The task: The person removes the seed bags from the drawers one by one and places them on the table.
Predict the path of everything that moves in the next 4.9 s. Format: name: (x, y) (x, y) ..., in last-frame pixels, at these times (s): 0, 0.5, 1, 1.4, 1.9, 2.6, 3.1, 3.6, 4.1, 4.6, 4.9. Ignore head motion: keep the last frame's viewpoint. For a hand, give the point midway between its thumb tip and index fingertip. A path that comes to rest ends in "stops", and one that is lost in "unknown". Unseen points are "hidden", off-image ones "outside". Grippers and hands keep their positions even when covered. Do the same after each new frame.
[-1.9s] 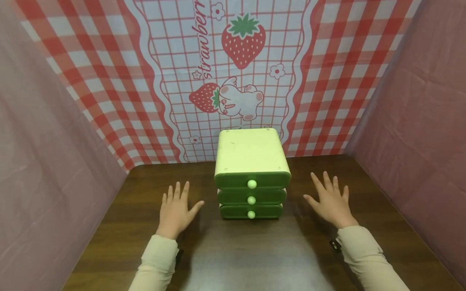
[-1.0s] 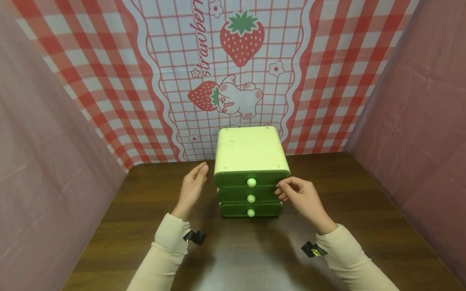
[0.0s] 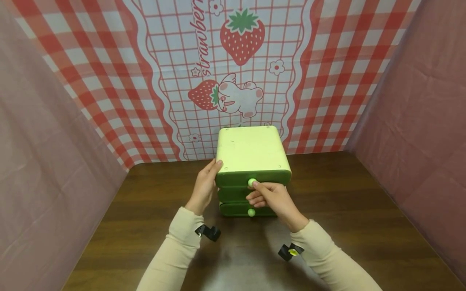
green drawer with round knob: (253, 179) (253, 179) (255, 187) (257, 198) (259, 215) (260, 229) stops
right hand: (254, 185) (255, 185) (257, 194) (258, 207) (261, 225) (263, 236) (263, 241) (281, 235) (279, 195) (263, 190) (261, 195)

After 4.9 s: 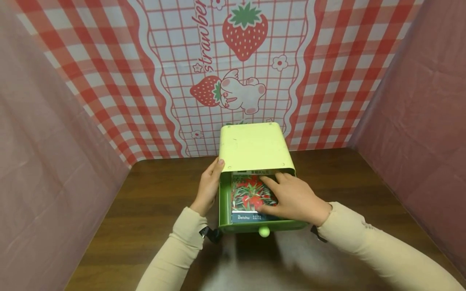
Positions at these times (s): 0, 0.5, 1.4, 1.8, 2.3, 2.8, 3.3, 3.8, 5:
red flower seed packet: (254, 196) (253, 196) (246, 197) (246, 197) (246, 197) (246, 198) (246, 198) (250, 192) (275, 210)
right hand: (264, 193) (262, 192) (257, 190) (260, 184) (267, 178) (267, 179) (269, 192) (270, 187) (290, 198)

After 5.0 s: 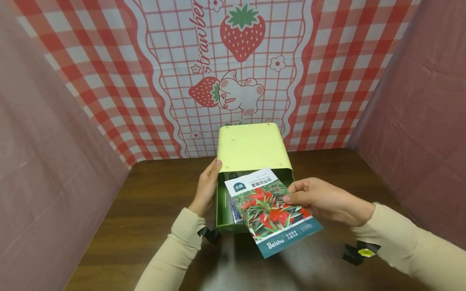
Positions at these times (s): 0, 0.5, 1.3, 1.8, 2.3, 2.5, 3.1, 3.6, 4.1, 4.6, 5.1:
red flower seed packet: (272, 210) hidden (314, 153) (302, 166) (300, 174) (300, 176) stops
right hand: (287, 199) (317, 161) (330, 152) (318, 165) (313, 172) (313, 174) (311, 180) (312, 183) (308, 165) (296, 153) (269, 179)

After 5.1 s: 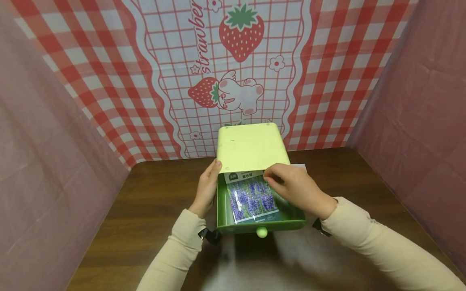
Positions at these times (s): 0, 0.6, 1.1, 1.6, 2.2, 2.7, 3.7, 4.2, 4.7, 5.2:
lavender seed packet: (252, 198) (252, 198) (252, 198) (247, 198) (245, 199) (244, 199) (243, 197) (248, 193) (256, 201) (262, 208)
right hand: (269, 179) (260, 194) (258, 196) (257, 195) (257, 194) (263, 181) (267, 200) (274, 195) (284, 202) (288, 207)

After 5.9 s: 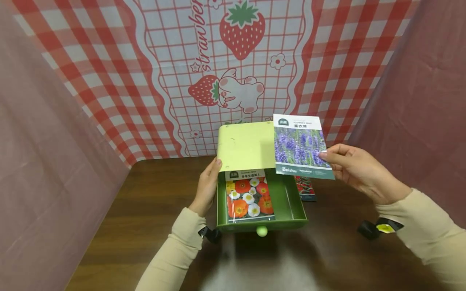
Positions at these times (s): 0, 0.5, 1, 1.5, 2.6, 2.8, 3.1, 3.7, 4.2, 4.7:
lavender seed packet: (301, 147) (329, 137) (328, 149) (325, 168) (321, 180) stops
right hand: (325, 156) (348, 144) (347, 153) (341, 170) (339, 185) (339, 185) (339, 184) (333, 161) (309, 153) (271, 179)

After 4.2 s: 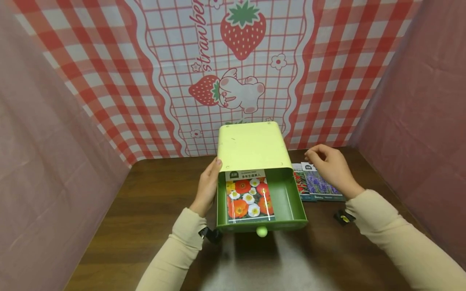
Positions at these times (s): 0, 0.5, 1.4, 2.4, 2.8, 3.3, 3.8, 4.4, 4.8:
right hand: (309, 154) (271, 180) (259, 198) (256, 194) (260, 181) (267, 180) (259, 196) (262, 195) (267, 190)

